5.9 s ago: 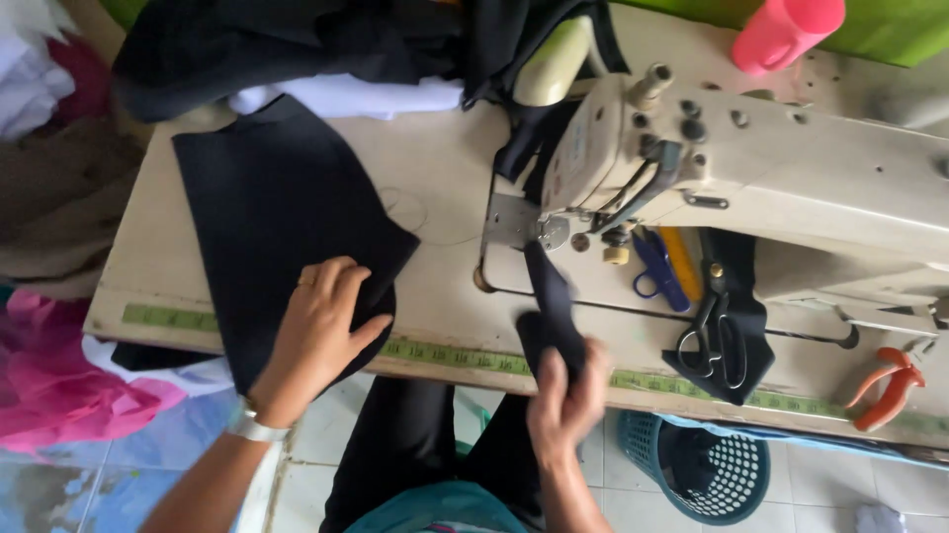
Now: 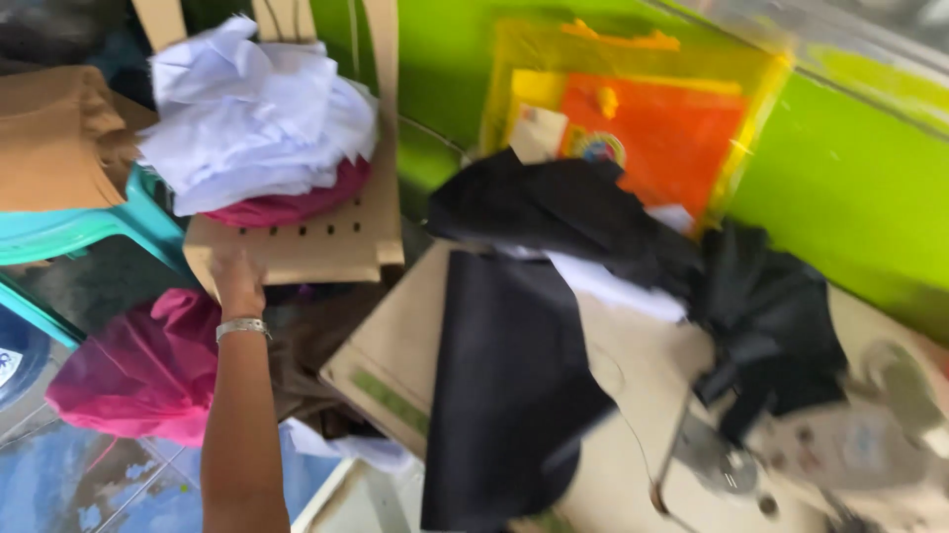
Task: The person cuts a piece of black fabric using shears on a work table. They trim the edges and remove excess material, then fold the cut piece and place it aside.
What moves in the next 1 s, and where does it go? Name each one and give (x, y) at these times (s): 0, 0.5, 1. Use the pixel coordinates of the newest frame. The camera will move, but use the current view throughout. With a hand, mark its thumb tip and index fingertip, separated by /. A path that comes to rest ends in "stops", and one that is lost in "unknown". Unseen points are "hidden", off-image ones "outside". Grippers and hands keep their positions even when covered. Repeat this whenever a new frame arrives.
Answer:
beige plastic chair: (297, 230) (308, 227) (327, 228)
left hand: (242, 249)/(217, 253) (304, 247)/(313, 258) (310, 288)/(323, 269)

